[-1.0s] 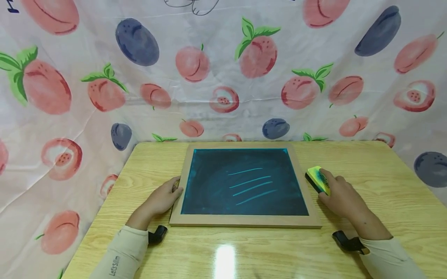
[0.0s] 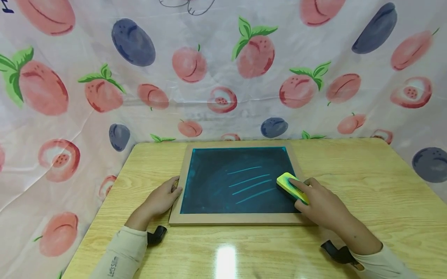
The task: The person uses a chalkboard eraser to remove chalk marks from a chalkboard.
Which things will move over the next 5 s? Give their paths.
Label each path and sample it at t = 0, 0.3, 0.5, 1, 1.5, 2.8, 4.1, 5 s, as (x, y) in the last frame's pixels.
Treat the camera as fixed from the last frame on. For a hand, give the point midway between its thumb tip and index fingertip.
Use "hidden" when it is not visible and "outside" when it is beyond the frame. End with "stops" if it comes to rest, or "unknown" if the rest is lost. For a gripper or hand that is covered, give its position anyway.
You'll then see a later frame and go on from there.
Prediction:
yellow chalkboard eraser: (293, 188) (292, 189) (292, 189) (282, 193) (267, 205) (290, 190) (261, 204) (286, 185)
right hand: (295, 190) (294, 191) (293, 191) (282, 198) (267, 211) (293, 194) (260, 211) (286, 189)

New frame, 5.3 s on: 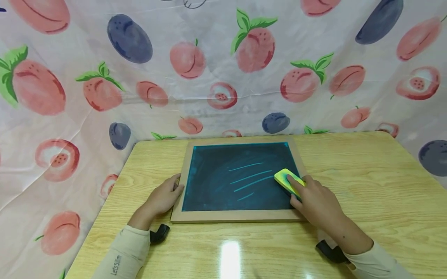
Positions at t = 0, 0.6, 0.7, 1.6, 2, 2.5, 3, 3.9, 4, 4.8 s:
yellow chalkboard eraser: (291, 184) (282, 188) (278, 190) (248, 201) (268, 193) (291, 178) (292, 177) (259, 196) (254, 201) (267, 187)
right hand: (290, 186) (281, 192) (276, 195) (248, 207) (266, 199) (291, 183) (290, 180) (258, 201) (253, 205) (267, 191)

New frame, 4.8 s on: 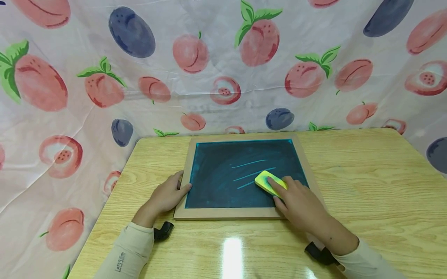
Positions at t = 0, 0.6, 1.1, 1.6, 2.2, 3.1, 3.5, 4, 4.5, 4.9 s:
yellow chalkboard eraser: (271, 184) (292, 173) (273, 181) (242, 197) (246, 193) (291, 172) (275, 181) (252, 198) (263, 186) (286, 170)
right hand: (271, 189) (291, 176) (271, 186) (242, 202) (246, 198) (290, 177) (273, 187) (252, 204) (263, 192) (285, 176)

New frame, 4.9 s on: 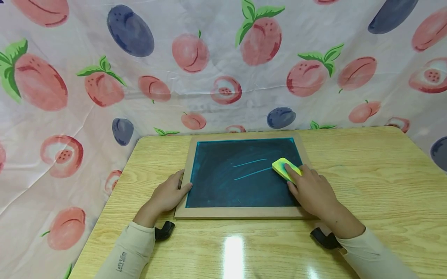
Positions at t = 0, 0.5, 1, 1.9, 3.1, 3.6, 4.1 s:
yellow chalkboard eraser: (287, 170) (292, 169) (262, 178) (242, 190) (264, 172) (234, 191) (240, 186)
right hand: (286, 176) (290, 173) (262, 184) (242, 194) (263, 177) (235, 197) (241, 193)

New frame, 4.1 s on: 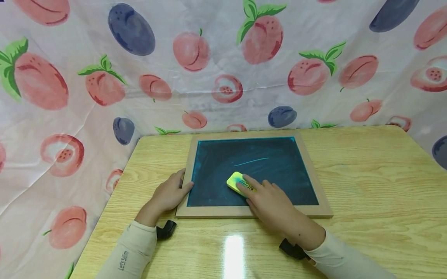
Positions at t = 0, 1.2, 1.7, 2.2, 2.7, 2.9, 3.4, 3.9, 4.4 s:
yellow chalkboard eraser: (242, 184) (269, 171) (246, 188) (260, 173) (286, 155) (288, 155) (268, 161) (235, 179) (251, 166)
right hand: (242, 192) (267, 179) (246, 198) (261, 181) (286, 161) (287, 161) (268, 167) (237, 186) (251, 172)

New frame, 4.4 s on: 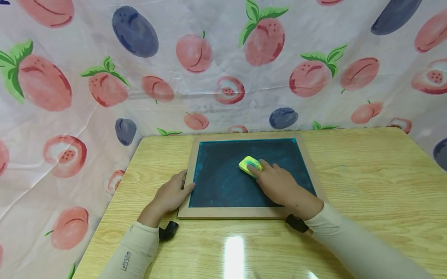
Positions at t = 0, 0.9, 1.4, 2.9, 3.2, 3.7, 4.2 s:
yellow chalkboard eraser: (252, 167) (279, 156) (236, 173) (285, 155) (276, 160) (234, 188) (253, 175)
right hand: (252, 173) (278, 161) (237, 180) (284, 161) (275, 166) (238, 194) (253, 183)

